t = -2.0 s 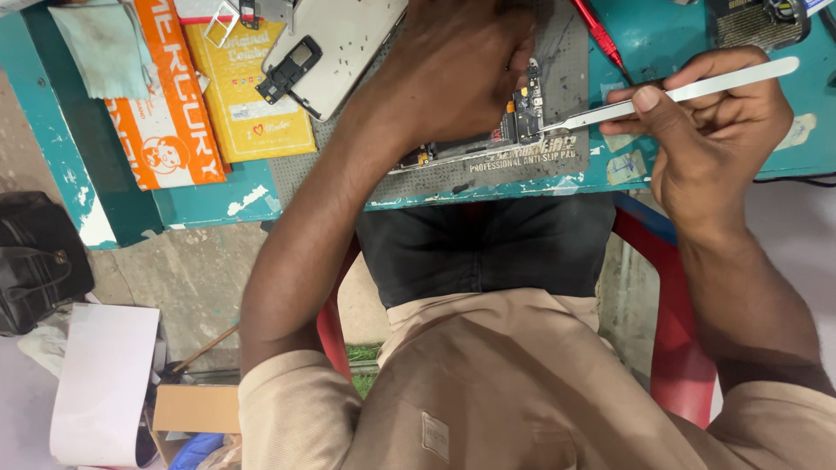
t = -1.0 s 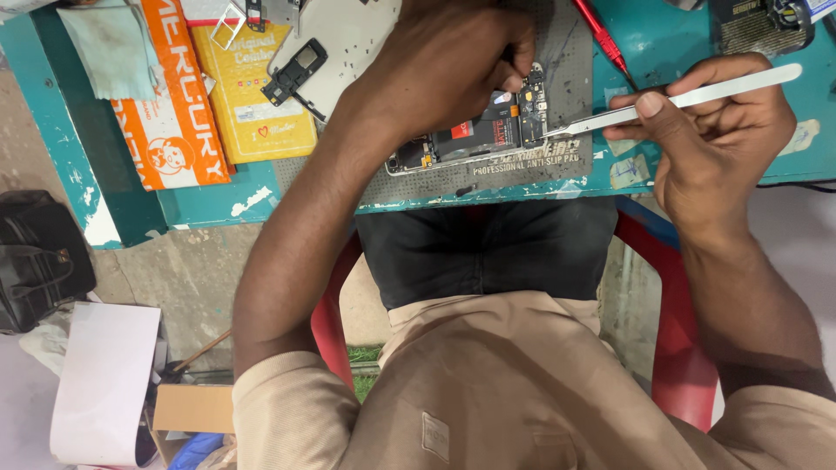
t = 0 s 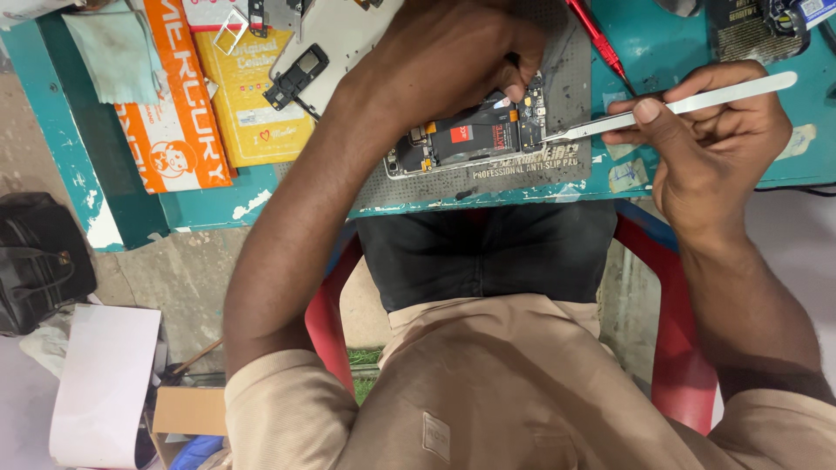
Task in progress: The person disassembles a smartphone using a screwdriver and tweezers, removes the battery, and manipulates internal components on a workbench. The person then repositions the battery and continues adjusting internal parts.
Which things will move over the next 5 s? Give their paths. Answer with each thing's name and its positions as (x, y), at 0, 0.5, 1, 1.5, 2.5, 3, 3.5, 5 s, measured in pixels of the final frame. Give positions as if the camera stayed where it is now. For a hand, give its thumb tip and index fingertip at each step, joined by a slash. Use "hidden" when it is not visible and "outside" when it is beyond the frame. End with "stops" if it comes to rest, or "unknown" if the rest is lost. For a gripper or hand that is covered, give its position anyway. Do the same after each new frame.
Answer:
silver tweezers: (671, 110) (674, 109) (675, 107) (677, 108) (681, 106) (679, 108) (699, 101) (695, 87)
small black circuit board: (533, 114) (533, 114) (535, 115) (538, 119) (536, 113) (540, 119) (554, 109) hidden
left hand: (514, 78)/(514, 77) (507, 69)/(521, 67) (505, 76)/(507, 80) (546, 73)/(517, 80) (498, 102)/(506, 92) (528, 108)/(555, 88) (533, 93)/(546, 93) unknown
right hand: (650, 98)/(675, 93) (651, 99)/(676, 95) (652, 98)/(677, 88) (654, 98)/(680, 93) (662, 95)/(688, 86) (654, 98)/(680, 97) (684, 97)/(719, 95) (721, 92)/(756, 75)

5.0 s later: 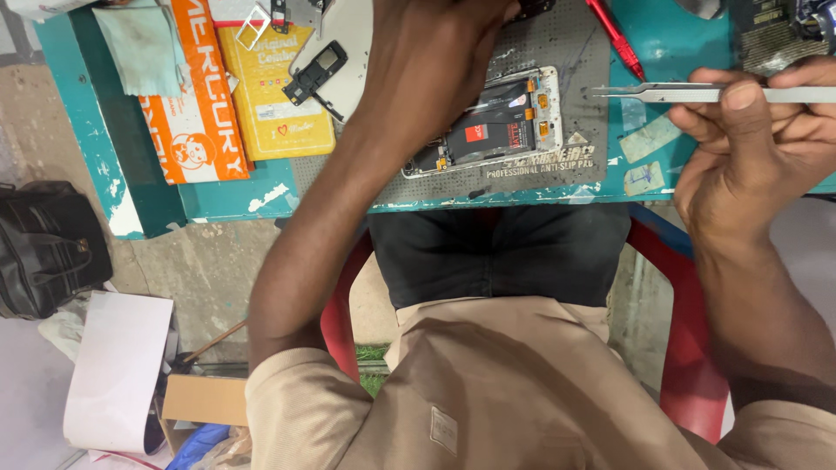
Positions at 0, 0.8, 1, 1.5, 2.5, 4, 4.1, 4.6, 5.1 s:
silver tweezers: (712, 94) (688, 117) (690, 117) (676, 123) (608, 105) (561, 165) stops
black flex cable with white arrow: (502, 99) (502, 99) (502, 99) (502, 99) (502, 99) (482, 111) (483, 113) (484, 110) (478, 114)
right hand: (737, 100)/(773, 84) (718, 126)/(749, 117) (723, 128)/(749, 123) (667, 128)/(694, 133) (631, 147)/(594, 126) (461, 105)/(452, 89) (460, 106)/(452, 86) (458, 101)/(455, 83) (457, 94)/(452, 80)

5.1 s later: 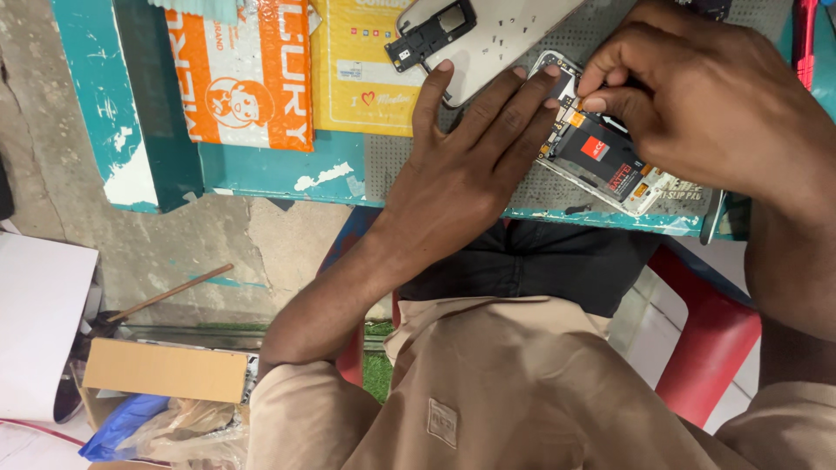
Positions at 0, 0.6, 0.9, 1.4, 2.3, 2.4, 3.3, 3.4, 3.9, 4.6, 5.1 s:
black flex cable with white arrow: (613, 125) (617, 123) (620, 121) (626, 123) (619, 125) (621, 124) (620, 107) (622, 104) (648, 80) hidden hidden
right hand: (596, 98)/(598, 80) (611, 97)/(602, 80) (607, 96)/(601, 78) (594, 101)/(597, 78) (594, 96)/(589, 82) (598, 98)/(593, 80) (646, 126)/(651, 77) (648, 115)/(651, 83) (658, 90)/(674, 70) (585, 120)/(569, 97) (581, 103)/(567, 95)

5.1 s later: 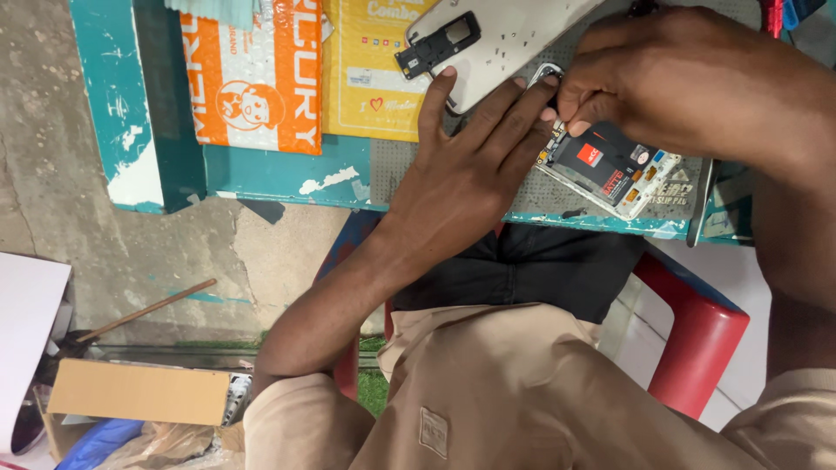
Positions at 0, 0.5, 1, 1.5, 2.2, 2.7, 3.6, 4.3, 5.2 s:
opened smartphone with battery: (590, 144) (589, 143) (590, 145) (588, 144) (591, 154) (592, 154) (590, 160) (585, 160) (591, 141)
wide black flex cable with orange connector: (602, 144) (600, 142) (601, 143) (620, 147) hidden hidden hidden hidden (597, 136)
left hand: (518, 163)/(540, 121) (519, 165)/(540, 119) (521, 164)/(543, 120) (520, 163)/(538, 123) (515, 160)/(542, 115) (514, 159)/(540, 116) (512, 160)/(537, 121) (508, 159)/(532, 121) (524, 178)/(549, 155)
right hand: (584, 114)/(570, 107) (583, 116)/(569, 102) (584, 114)/(574, 106) (617, 131)/(615, 120) (578, 144)/(566, 126) (580, 143)/(565, 123) (575, 152)/(567, 130) (579, 144)/(578, 129) (615, 162)/(626, 111)

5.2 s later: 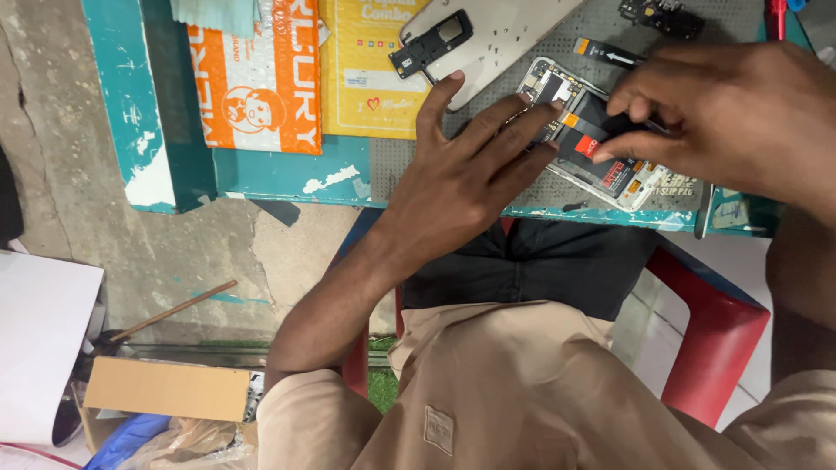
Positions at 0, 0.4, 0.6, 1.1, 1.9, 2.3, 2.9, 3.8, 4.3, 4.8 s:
wide black flex cable with orange connector: (596, 131) (601, 124) (593, 136) (591, 134) (645, 124) hidden hidden (606, 133) stops
right hand: (615, 157)/(624, 105) (618, 152)/(626, 116) (616, 147)/(617, 107) (600, 165)/(590, 107) (636, 144)/(617, 82) (643, 200)/(619, 148) (658, 126)/(628, 113) (604, 94)/(609, 68) (599, 116)/(599, 76) (599, 110)/(597, 75)

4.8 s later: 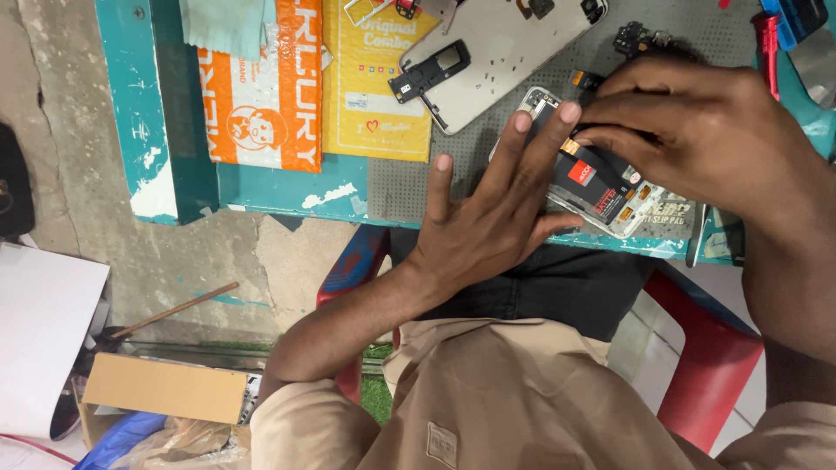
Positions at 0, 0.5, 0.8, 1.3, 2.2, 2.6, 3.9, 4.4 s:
silver tweezers: (696, 232) (696, 232) (696, 232) (696, 232) (696, 232) (696, 232) (696, 232) (700, 163)
wide black flex cable with orange connector: (598, 163) (598, 163) (598, 163) (632, 182) (691, 216) (694, 217) (690, 223) (688, 222)
left hand: (572, 224)/(530, 143) (569, 221)/(545, 146) (563, 221)/(548, 149) (552, 231)/(587, 172) (577, 270)/(618, 213) (576, 273)/(615, 213) stops
right hand: (592, 144)/(591, 111) (596, 143)/(581, 117) (608, 149)/(591, 128) (642, 192)/(604, 172) (585, 143)/(585, 105) (575, 131)/(587, 107) (749, 108)/(766, 111) (706, 180)/(751, 174)

